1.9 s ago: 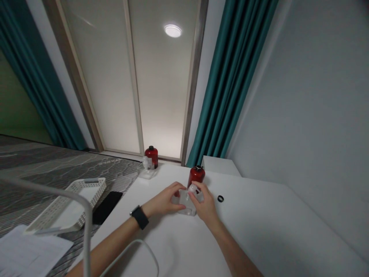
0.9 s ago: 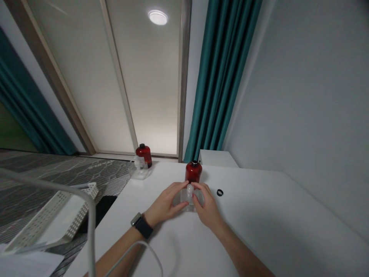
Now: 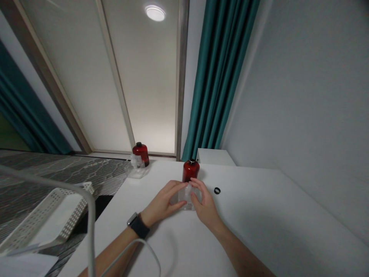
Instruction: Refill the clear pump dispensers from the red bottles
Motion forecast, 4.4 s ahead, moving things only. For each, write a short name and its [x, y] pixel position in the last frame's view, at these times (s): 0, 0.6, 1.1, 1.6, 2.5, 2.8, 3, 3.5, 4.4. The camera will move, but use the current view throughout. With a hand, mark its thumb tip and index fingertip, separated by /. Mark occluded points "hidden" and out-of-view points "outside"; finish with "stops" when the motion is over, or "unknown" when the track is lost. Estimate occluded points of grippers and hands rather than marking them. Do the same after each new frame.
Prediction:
left hand: [185, 202]/[189, 185] [185, 202]/[189, 184] [185, 202]/[189, 184] [185, 202]/[189, 184] [185, 203]/[189, 185] [186, 202]/[188, 184] [185, 203]/[188, 184] [185, 203]/[183, 176] [186, 206]/[185, 180]

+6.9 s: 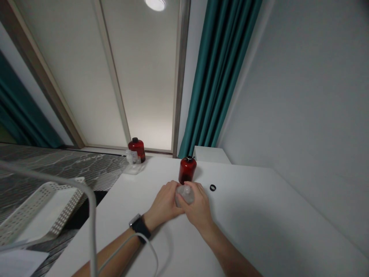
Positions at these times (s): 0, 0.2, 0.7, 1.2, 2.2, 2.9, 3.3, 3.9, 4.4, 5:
left hand: [184, 203]/[181, 192] [184, 201]/[180, 193] [185, 205]/[184, 188] [184, 206]/[184, 185] [182, 207]/[184, 184] [190, 213]/[188, 180] [189, 212]/[186, 189] [190, 212]/[186, 190] stops
right hand: [181, 192]/[183, 184] [183, 190]/[182, 182] [186, 195]/[182, 182] [185, 196]/[180, 181] [188, 194]/[183, 181] [187, 196]/[185, 186] [187, 201]/[184, 190] [189, 202]/[186, 192] [186, 200]/[182, 189] [186, 200]/[181, 186]

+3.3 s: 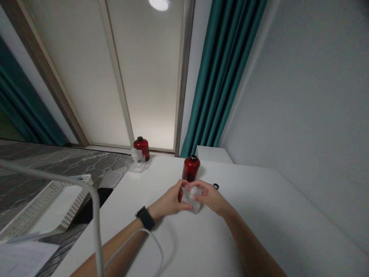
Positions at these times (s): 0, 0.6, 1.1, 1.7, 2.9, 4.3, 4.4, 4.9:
clear square pump dispenser: [192, 199] [194, 199] [193, 196] [193, 197] [193, 196] [211, 169] stops
white pump head: [194, 191] [195, 192] [194, 191] [194, 191] [194, 190] [211, 163] stops
left hand: [193, 209]/[190, 187] [194, 209]/[190, 188] [197, 207]/[191, 187] [197, 208]/[191, 188] [192, 209]/[190, 188] [188, 195]/[192, 193] [187, 194]/[191, 192] [185, 177]/[182, 165]
right hand: [192, 198]/[189, 188] [193, 199]/[191, 189] [191, 197]/[187, 187] [191, 197]/[186, 184] [189, 209]/[190, 183] [216, 173]/[218, 161] [220, 174]/[218, 167] [215, 186]/[212, 178]

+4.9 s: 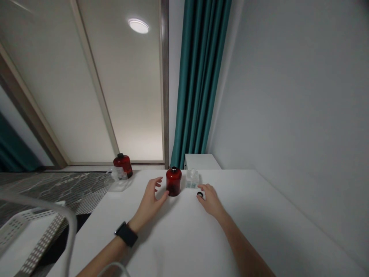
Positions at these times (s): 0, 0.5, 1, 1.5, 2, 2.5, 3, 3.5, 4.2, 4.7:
red bottle: [174, 182] [174, 182] [162, 197] [173, 204] [174, 207] stops
black bottle cap: [200, 195] [199, 194] [192, 191] [182, 187] [176, 192] stops
left hand: [166, 191]/[163, 179] [176, 184]/[172, 168] [167, 202]/[161, 181] [169, 210]/[170, 190] [176, 216]/[171, 201] [173, 214]/[172, 201] [173, 213]/[174, 197] stops
right hand: [199, 195]/[197, 188] [198, 194]/[194, 190] [190, 189]/[186, 191] [184, 185]/[186, 188] [179, 193]/[177, 194] [178, 196]/[174, 196] [178, 198]/[176, 194] [179, 198]/[177, 193] [180, 199]/[178, 187] [179, 199]/[177, 187]

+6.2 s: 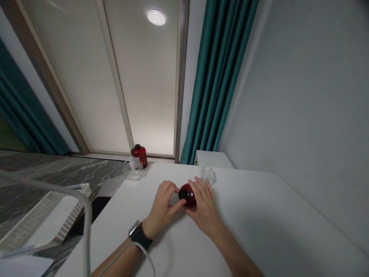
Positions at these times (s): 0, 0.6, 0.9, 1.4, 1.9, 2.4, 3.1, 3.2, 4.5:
red bottle: [188, 196] [189, 200] [186, 198] [188, 198] [190, 193] [186, 185] [189, 172] stops
black bottle cap: [183, 195] [179, 197] [177, 196] [178, 198] [192, 181] [187, 172] [191, 160] stops
left hand: [184, 197]/[181, 196] [183, 199]/[180, 200] [182, 194]/[175, 200] [184, 201]/[178, 202] [183, 203]/[187, 188] [181, 192]/[188, 178] [185, 178]/[191, 166] [184, 179]/[192, 167] [161, 188]/[163, 192]
right hand: [188, 203]/[188, 181] [186, 210]/[188, 180] [185, 206]/[184, 184] [186, 206]/[184, 185] [191, 197]/[196, 177] [197, 192]/[196, 178] [205, 188]/[201, 180] [206, 188]/[201, 179] [180, 200]/[173, 196]

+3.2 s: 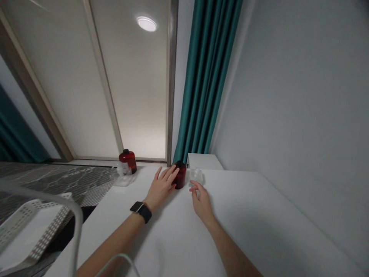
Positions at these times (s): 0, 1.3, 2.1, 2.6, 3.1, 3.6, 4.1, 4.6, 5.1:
red bottle with white label: [128, 162] [128, 162] [128, 162] [128, 164] [136, 174] [179, 203] [190, 218] [190, 220] [187, 225]
clear pump dispenser: [123, 178] [123, 178] [120, 179] [116, 181] [113, 184] [155, 193] [162, 201] [165, 206] [162, 205]
left hand: [173, 183]/[180, 170] [150, 193]/[151, 197] [124, 181]/[114, 171] [119, 183]/[110, 174] [112, 184]/[103, 174] [154, 197]/[152, 181] [159, 206]/[158, 192] [162, 215]/[160, 199] [181, 209]/[188, 191]
right hand: [195, 190]/[190, 182] [169, 204]/[162, 200] [130, 165]/[134, 155] [122, 161]/[129, 151] [132, 168]/[138, 156] [181, 197]/[185, 184] [194, 214]/[195, 199] [193, 215]/[193, 200] [192, 219]/[195, 195]

